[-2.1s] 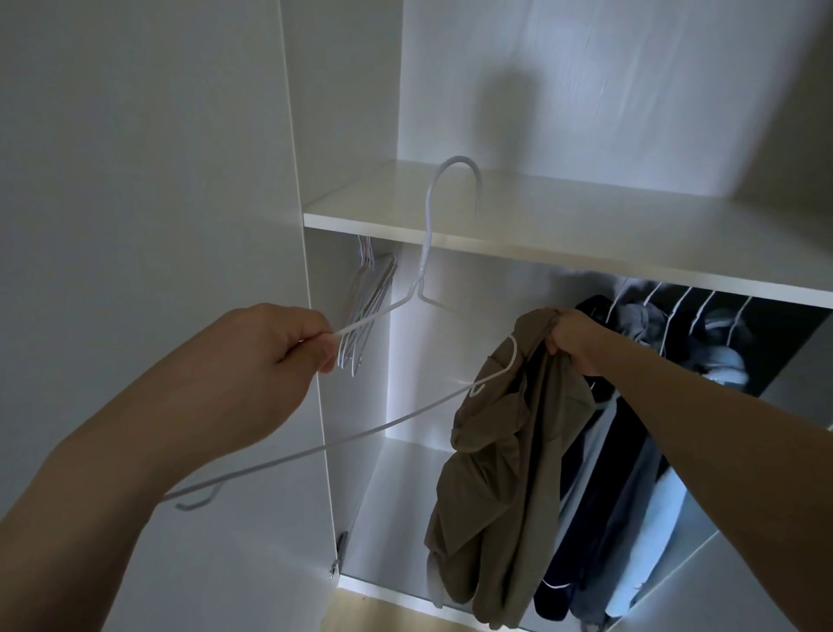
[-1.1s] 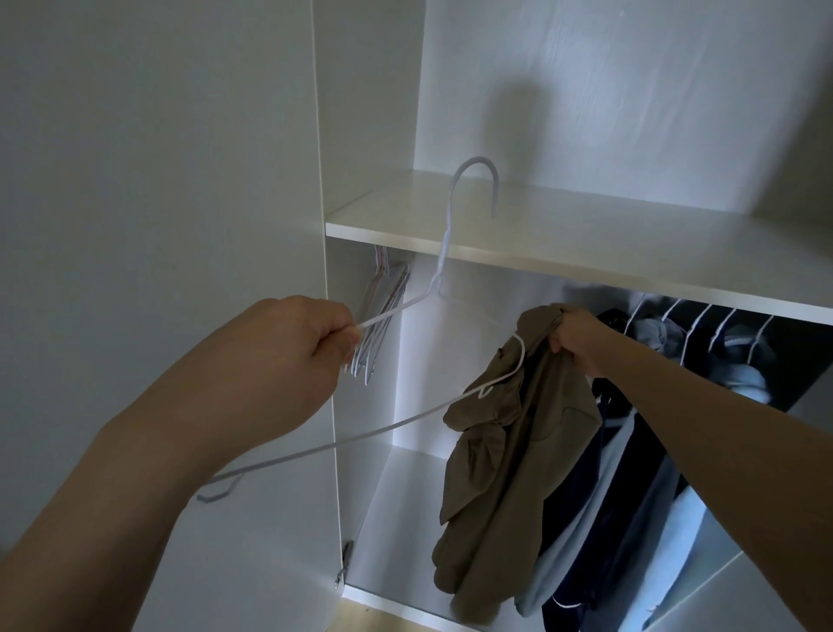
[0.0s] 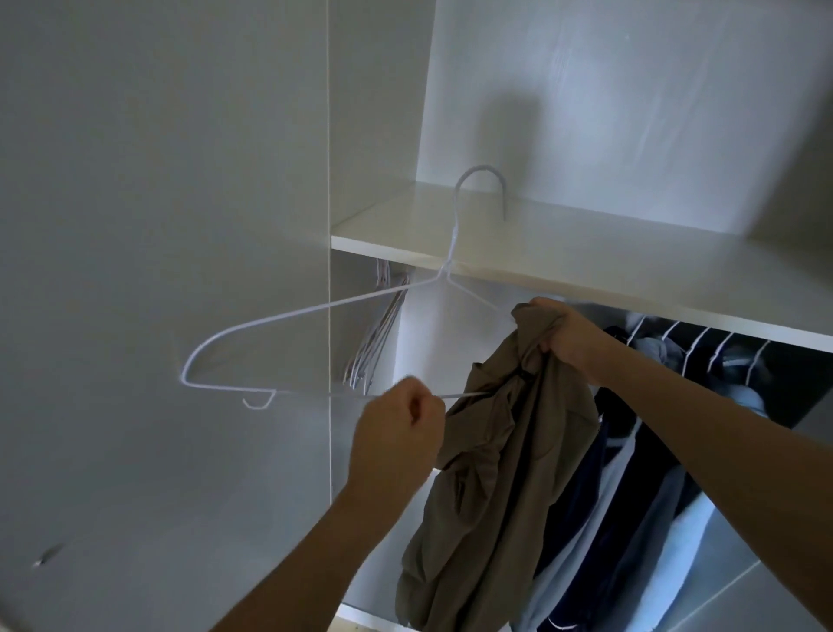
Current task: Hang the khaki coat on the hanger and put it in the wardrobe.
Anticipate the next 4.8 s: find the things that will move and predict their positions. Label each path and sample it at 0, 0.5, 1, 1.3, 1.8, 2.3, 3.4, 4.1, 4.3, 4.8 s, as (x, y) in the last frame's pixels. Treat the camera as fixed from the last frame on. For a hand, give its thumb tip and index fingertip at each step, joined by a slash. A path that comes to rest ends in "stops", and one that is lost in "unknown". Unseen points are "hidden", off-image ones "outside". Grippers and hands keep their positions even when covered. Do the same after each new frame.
khaki coat: (501, 476) (546, 492) (551, 508) (525, 505) (529, 513) (528, 518) (554, 531) (562, 532) (566, 540) (600, 563)
white wire hanger: (410, 326) (465, 323) (507, 317) (532, 304) (548, 350) (563, 386) (619, 427) (661, 440) (656, 454) (646, 442)
left hand: (432, 396)/(434, 418) (485, 449)/(490, 445) (376, 307)/(449, 311) (441, 262)/(448, 319) (447, 315)/(479, 344) (438, 267)/(428, 294) (434, 320)/(446, 300) (444, 298)/(449, 278) (493, 319)/(499, 312) (461, 388)/(451, 384)
right hand: (514, 338)/(528, 317) (537, 334)/(551, 348) (608, 383)/(574, 386) (606, 420)/(594, 404) (607, 360)/(581, 369) (589, 373)/(614, 414) (595, 408)/(638, 445) (662, 425)/(656, 449) (644, 436)/(668, 479) (640, 423)/(663, 458)

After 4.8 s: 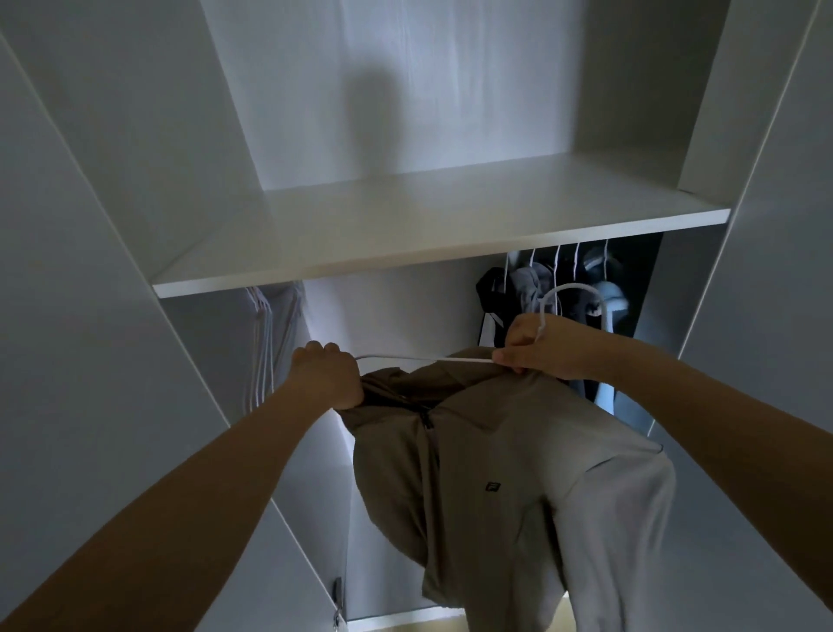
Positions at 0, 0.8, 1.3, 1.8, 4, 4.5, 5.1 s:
khaki coat: (501, 485) (443, 453) (447, 446) (463, 474) (442, 429) (458, 427) (462, 400)
white wire hanger: (508, 365) (469, 336) (467, 358) (451, 348) (419, 309) (448, 304) (468, 276)
left hand: (344, 383)/(335, 382) (331, 352)/(337, 353) (312, 342)/(314, 341) (401, 337)/(384, 337) (417, 355)/(425, 350) (447, 341)/(458, 342) (465, 309)/(471, 320)
right hand: (492, 352)/(518, 374) (481, 319)/(495, 348) (468, 353)/(486, 370) (416, 330)/(444, 360) (428, 298)/(420, 299) (457, 293)/(445, 296) (473, 267)/(464, 265)

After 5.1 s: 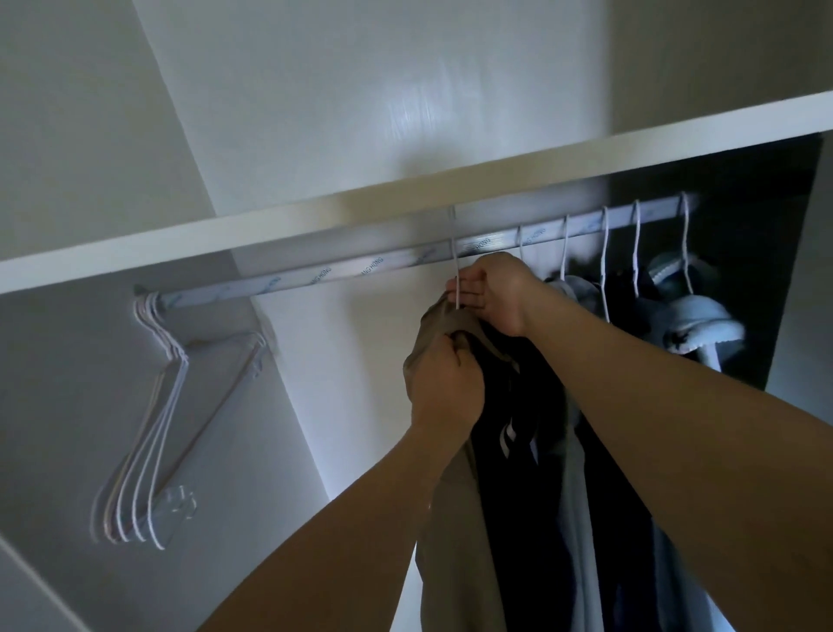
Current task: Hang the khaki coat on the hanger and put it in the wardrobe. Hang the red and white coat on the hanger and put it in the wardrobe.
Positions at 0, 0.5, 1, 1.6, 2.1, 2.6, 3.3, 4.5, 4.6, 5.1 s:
khaki coat: (453, 508) (470, 515) (479, 540) (464, 457) stops
white wire hanger: (457, 293) (481, 317) stops
left hand: (452, 344)/(463, 363) (477, 377)/(489, 391) (487, 376)/(481, 368) outside/(682, 588) unknown
right hand: (466, 279)/(452, 278) (483, 287)/(479, 297) (529, 286)/(536, 283) outside unknown

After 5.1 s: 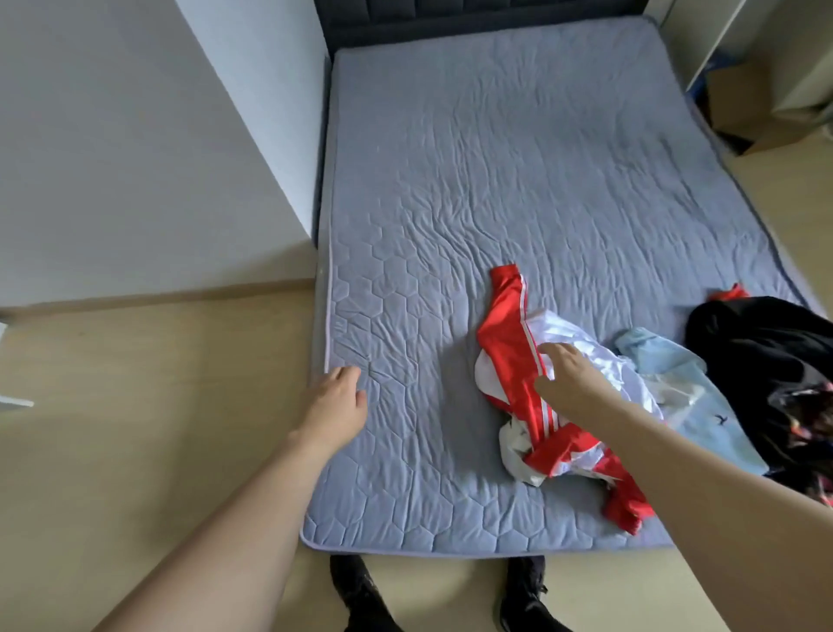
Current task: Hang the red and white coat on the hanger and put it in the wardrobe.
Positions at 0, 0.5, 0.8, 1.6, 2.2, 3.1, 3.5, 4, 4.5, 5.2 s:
red and white coat: (560, 391) (589, 383) (587, 392) (506, 375) outside outside outside outside outside outside
left hand: (359, 388)/(356, 381) (574, 448)/(562, 434) (574, 444)/(570, 447) (409, 309)/(414, 307) outside outside outside outside outside outside
right hand: (542, 379)/(540, 345) (644, 446)/(646, 415) (621, 448)/(637, 432) (553, 281)/(543, 292) outside outside outside outside outside outside

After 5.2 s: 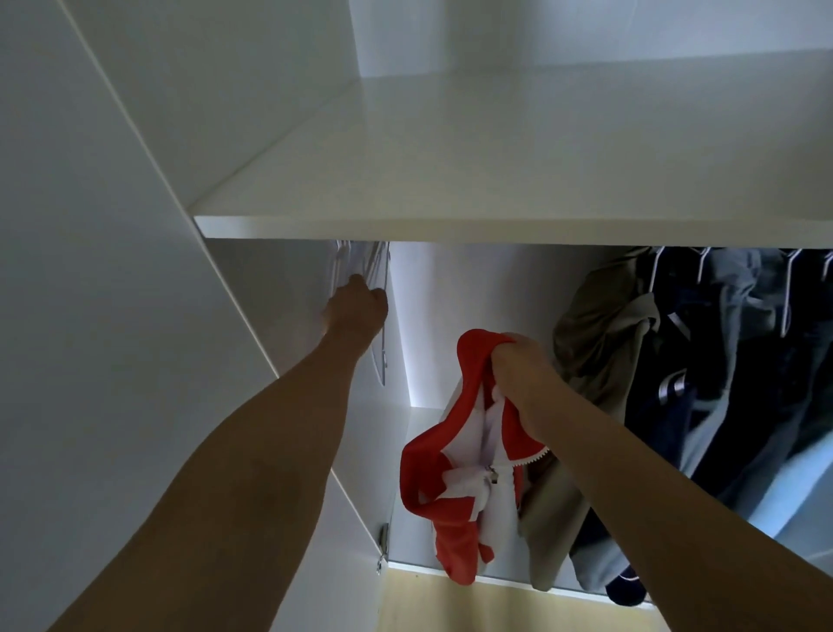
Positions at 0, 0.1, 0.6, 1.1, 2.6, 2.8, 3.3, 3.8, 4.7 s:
red and white coat: (471, 456) (474, 462) (499, 521) (537, 564) (428, 578) (462, 598) (528, 627) (566, 623) (493, 621)
white wire hanger: (380, 293) (380, 294) (404, 384) hidden (358, 518) (407, 414) (498, 413) (528, 418) (552, 403)
left hand: (368, 290)/(358, 295) (363, 283)/(357, 287) (359, 425)/(364, 446) unknown
right hand: (492, 359)/(493, 359) (494, 358)/(498, 357) (515, 390)/(514, 383) (526, 452)/(542, 406) (437, 344)/(444, 392) (454, 338)/(458, 368) (579, 346)/(576, 401) (628, 363)/(615, 417) (662, 386)/(639, 421)

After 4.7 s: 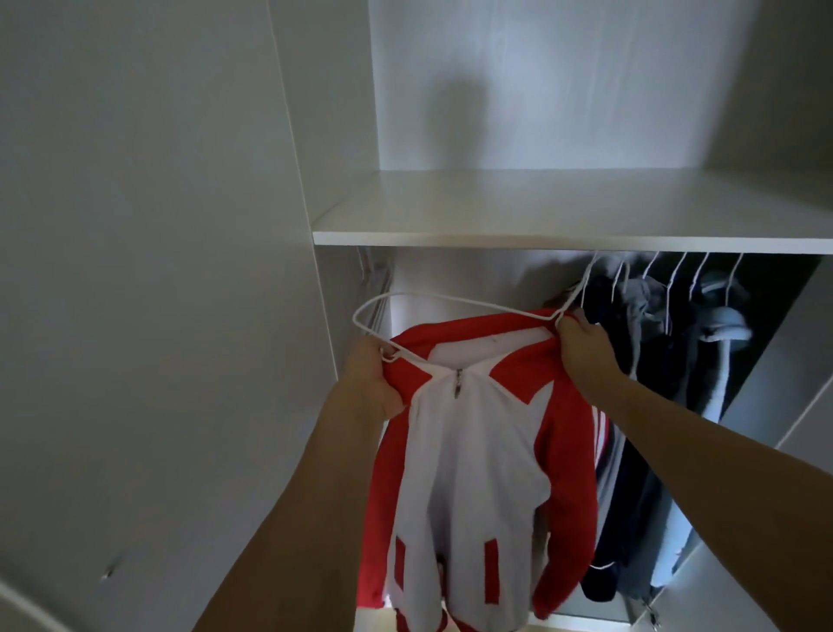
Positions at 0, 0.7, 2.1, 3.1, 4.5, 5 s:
red and white coat: (479, 456) (467, 443) (500, 484) (494, 475) (547, 462) (532, 466)
white wire hanger: (508, 332) (490, 330) (538, 366) (537, 368) (546, 370) (543, 342)
left hand: (399, 341)/(416, 339) (354, 286)/(386, 315) (385, 382)/(394, 377) (372, 350)/(383, 347) (458, 314)/(474, 307) (455, 348)/(452, 359)
right hand: (561, 316)/(553, 339) (550, 323)/(538, 333) (531, 359)/(515, 363) (525, 365)/(520, 381) (528, 369)/(553, 388) (513, 313)/(538, 353)

